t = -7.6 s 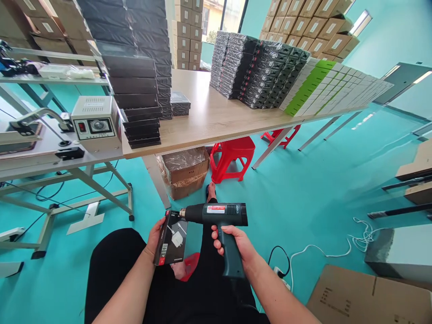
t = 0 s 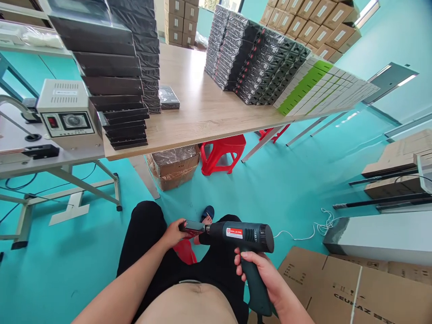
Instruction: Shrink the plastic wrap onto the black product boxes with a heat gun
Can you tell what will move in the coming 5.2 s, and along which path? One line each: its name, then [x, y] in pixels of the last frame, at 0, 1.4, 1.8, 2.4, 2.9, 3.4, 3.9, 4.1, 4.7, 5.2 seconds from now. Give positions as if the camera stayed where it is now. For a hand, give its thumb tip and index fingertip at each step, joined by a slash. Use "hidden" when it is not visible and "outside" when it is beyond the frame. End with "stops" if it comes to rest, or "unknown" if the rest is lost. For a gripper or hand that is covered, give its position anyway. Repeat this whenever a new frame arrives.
dark heat gun with red label: [246, 240] [230, 249] [223, 240] [218, 225] [212, 220] [218, 231] [238, 225] [236, 224] [217, 228] [219, 217]
black plastic-wrapped product box: [192, 228] hidden hidden hidden [178, 225] [175, 217] [183, 226] [184, 226] [180, 230] [185, 229]
right hand: [242, 251]/[236, 251] [232, 267]/[224, 265] [223, 256]/[217, 253] [222, 242]/[216, 240] [213, 233]/[208, 231] [220, 249]/[214, 245] [239, 234]/[231, 232] [238, 233]/[231, 231] [219, 241]/[212, 239] [216, 238]/[211, 235]

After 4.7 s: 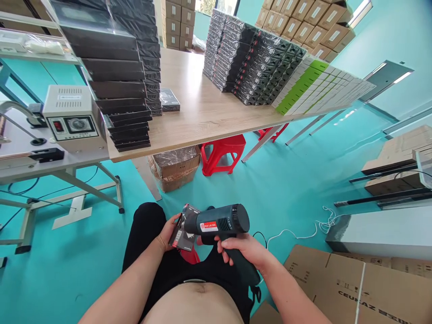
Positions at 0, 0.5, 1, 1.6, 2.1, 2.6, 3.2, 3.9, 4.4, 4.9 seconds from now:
dark heat gun with red label: [220, 226] [222, 214] [217, 212] [227, 228] [224, 241] [214, 234] [231, 230] [222, 228] [217, 233] [229, 226]
black plastic-wrapped product box: [184, 229] [188, 228] [185, 229] [184, 223] [183, 220] [184, 222] [181, 216] [177, 216] [177, 218] [181, 215]
left hand: [182, 215]/[191, 222] [182, 215]/[191, 220] [181, 214]/[190, 220] [178, 212]/[187, 216] [177, 211]/[187, 213] [180, 214]/[189, 217] [177, 209]/[185, 211] [176, 209]/[180, 213] [179, 211]/[181, 215] [176, 209]/[183, 213]
right hand: [222, 238]/[216, 236] [220, 234]/[215, 233] [217, 227]/[213, 225] [228, 245]/[223, 242] [228, 257]/[222, 255] [216, 255]/[213, 256] [234, 246]/[227, 243] [222, 247]/[215, 243] [215, 252]/[210, 252] [229, 241]/[223, 238]

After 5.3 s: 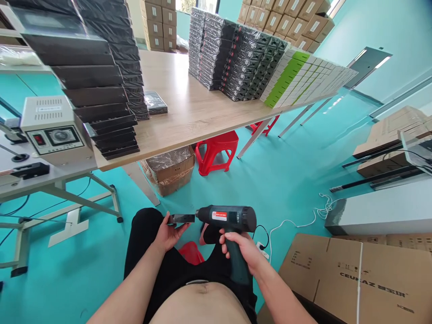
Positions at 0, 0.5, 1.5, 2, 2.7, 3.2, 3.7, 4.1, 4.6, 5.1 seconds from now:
dark heat gun with red label: [229, 221] [229, 225] [232, 240] [236, 240] [232, 223] [229, 217] [223, 237] [224, 245] [234, 221] [226, 216]
black plastic-wrapped product box: [181, 219] [180, 219] [175, 221] [178, 221] [184, 231] [185, 232] [182, 229] [177, 225] [177, 227] [179, 230]
left hand: [171, 213]/[180, 216] [172, 212]/[180, 215] [173, 226]/[174, 221] [172, 225]/[174, 221] [179, 229]/[179, 225] [180, 229]/[179, 226] [178, 227]/[178, 224] [172, 218]/[179, 217] [170, 214]/[188, 214] [175, 214]/[189, 219]
right hand: [226, 235]/[220, 234] [229, 238]/[222, 237] [234, 255]/[226, 252] [235, 258]/[227, 255] [233, 237]/[225, 234] [229, 228]/[221, 227] [229, 255]/[223, 252] [234, 263]/[225, 260] [236, 229]/[228, 228] [228, 224]/[220, 225]

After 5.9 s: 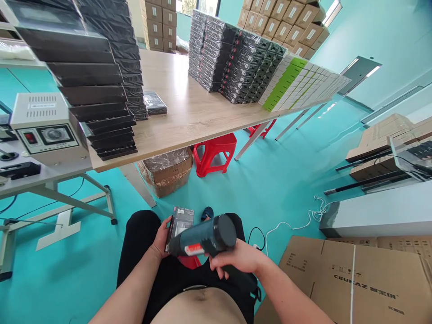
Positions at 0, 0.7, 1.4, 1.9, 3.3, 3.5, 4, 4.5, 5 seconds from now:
dark heat gun with red label: [205, 241] [206, 244] [227, 228] [231, 228] [236, 230] [236, 232] [238, 233] [234, 238] [228, 239]
right hand: [212, 263]/[209, 262] [216, 261]/[213, 262] [230, 246]/[224, 244] [231, 243]/[224, 241] [238, 242]/[230, 240] [238, 245]/[230, 243] [240, 248]/[232, 244] [237, 257]/[229, 254] [233, 257]/[225, 253]

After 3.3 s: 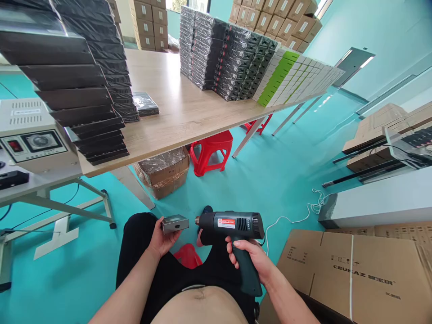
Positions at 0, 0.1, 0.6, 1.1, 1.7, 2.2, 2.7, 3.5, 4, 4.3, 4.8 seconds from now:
dark heat gun with red label: [234, 229] [234, 231] [236, 232] [232, 237] [226, 238] [224, 221] [234, 224] [236, 227] [231, 227] [224, 233] [233, 233]
black plastic-wrapped product box: [175, 224] [176, 224] [175, 225] [174, 226] [177, 231] hidden hidden [183, 227] [183, 228] [176, 235] [177, 228]
left hand: [167, 218]/[175, 218] [168, 218]/[174, 218] [171, 229]/[174, 222] [170, 230]/[171, 224] [174, 231]/[175, 227] unknown
right hand: [236, 241]/[228, 239] [236, 244]/[228, 242] [239, 246]/[230, 243] [236, 256]/[228, 254] [231, 256]/[223, 252] [225, 234]/[219, 232] [235, 237]/[228, 235] [239, 240]/[231, 239] [232, 239]/[226, 237] [231, 252]/[222, 249] [239, 248]/[230, 245]

